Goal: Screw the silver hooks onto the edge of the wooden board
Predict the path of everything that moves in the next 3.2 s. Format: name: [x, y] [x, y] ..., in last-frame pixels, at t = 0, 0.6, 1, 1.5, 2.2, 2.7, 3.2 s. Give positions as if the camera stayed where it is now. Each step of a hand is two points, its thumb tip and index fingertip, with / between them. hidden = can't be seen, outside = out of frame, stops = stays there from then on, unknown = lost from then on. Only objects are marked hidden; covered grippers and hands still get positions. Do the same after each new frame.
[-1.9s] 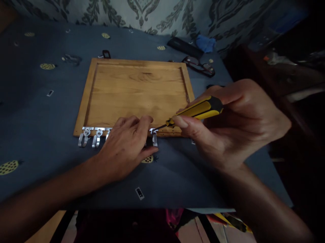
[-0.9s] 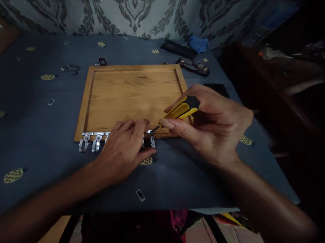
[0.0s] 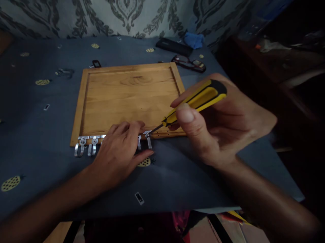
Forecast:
yellow and black screwdriver: [193, 103] [193, 103] [185, 107] [174, 112] [172, 117] [169, 113] [169, 106]
left hand: [149, 149]/[145, 129] [149, 148]/[145, 128] [149, 148]/[145, 129] [149, 145]/[144, 127] [149, 145]/[139, 132] [149, 147]/[143, 133] [196, 107]/[193, 78]
right hand: [173, 104]/[183, 128] [173, 104]/[182, 127] [155, 121]/[178, 131] [156, 131]/[166, 119] [163, 130]/[172, 132] [161, 128]/[171, 129] [159, 125]/[167, 127]

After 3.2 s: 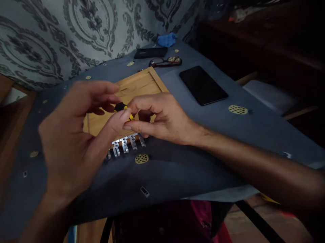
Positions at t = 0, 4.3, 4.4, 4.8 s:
right hand: [121, 126]/[131, 125] [142, 148]/[143, 135] stops

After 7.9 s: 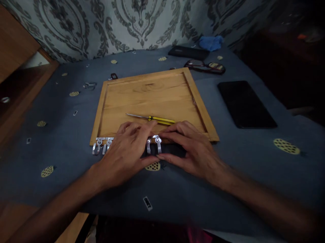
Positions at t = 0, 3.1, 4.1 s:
yellow and black screwdriver: [155, 119] [161, 111] hidden
left hand: [163, 155]/[157, 122] [159, 150]/[156, 130] [159, 152]/[152, 143]
right hand: [158, 154]/[157, 137] [153, 120]/[152, 119] unknown

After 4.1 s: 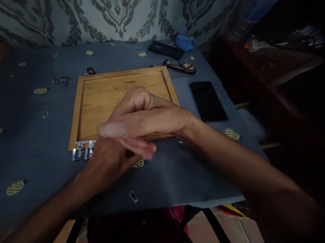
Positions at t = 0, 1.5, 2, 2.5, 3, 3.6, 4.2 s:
yellow and black screwdriver: hidden [153, 137] [157, 136] [156, 129] [152, 127] [145, 126] [146, 126]
left hand: [141, 150]/[136, 142] [141, 150]/[135, 129] [141, 148]/[136, 128] [141, 154]/[135, 129] [158, 136]/[160, 121] [159, 132]/[153, 122] [154, 132]/[148, 116]

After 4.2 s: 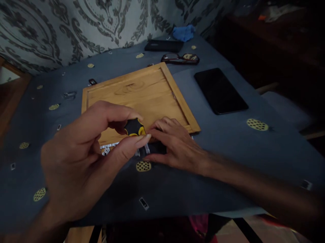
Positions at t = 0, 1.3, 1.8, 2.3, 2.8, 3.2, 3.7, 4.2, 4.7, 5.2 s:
yellow and black screwdriver: [136, 129] hidden hidden [124, 114] [125, 115] [126, 118] [130, 122] [133, 122] [138, 120] [142, 114]

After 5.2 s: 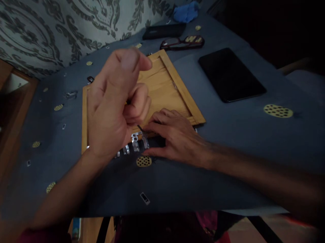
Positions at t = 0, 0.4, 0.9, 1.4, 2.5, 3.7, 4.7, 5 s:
yellow and black screwdriver: [127, 105] [120, 108] [111, 112] [115, 106] [113, 104] [104, 113] [118, 117] [119, 128]
left hand: [134, 48]/[147, 74] [145, 84]/[160, 81] [130, 80]/[137, 79] [112, 41]/[135, 80] unknown

